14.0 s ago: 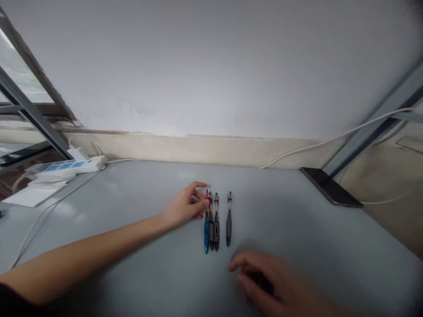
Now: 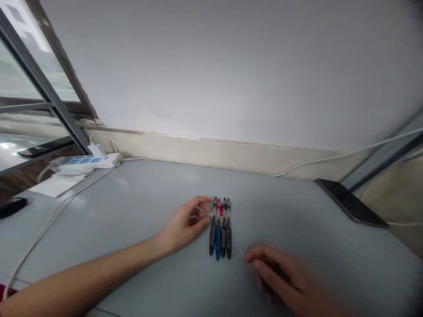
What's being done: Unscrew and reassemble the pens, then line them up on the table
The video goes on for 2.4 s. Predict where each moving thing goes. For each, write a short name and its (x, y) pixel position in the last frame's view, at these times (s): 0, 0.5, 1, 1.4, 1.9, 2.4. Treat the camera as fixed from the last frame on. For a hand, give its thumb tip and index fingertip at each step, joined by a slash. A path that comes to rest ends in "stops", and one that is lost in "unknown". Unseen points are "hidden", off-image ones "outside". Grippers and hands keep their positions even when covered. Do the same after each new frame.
black grip retractable pen: (224, 228) (224, 228) (234, 229) (241, 230) stops
blue grip pen with red clip: (219, 229) (219, 229) (229, 231) (234, 232) stops
black grip retractable pen: (213, 226) (214, 227) (224, 230) (228, 230) stops
black grip retractable pen: (229, 229) (229, 229) (247, 232) stops
left hand: (211, 220)/(212, 204) (206, 236)/(212, 239) (216, 250)/(227, 245) (215, 260)/(230, 247) (219, 279)/(236, 262) outside/(242, 271)
right hand: (250, 259)/(245, 266) (259, 253)/(249, 249) (261, 251)/(249, 245) (260, 251)/(249, 244) (261, 261)/(245, 246) (258, 264)/(243, 248)

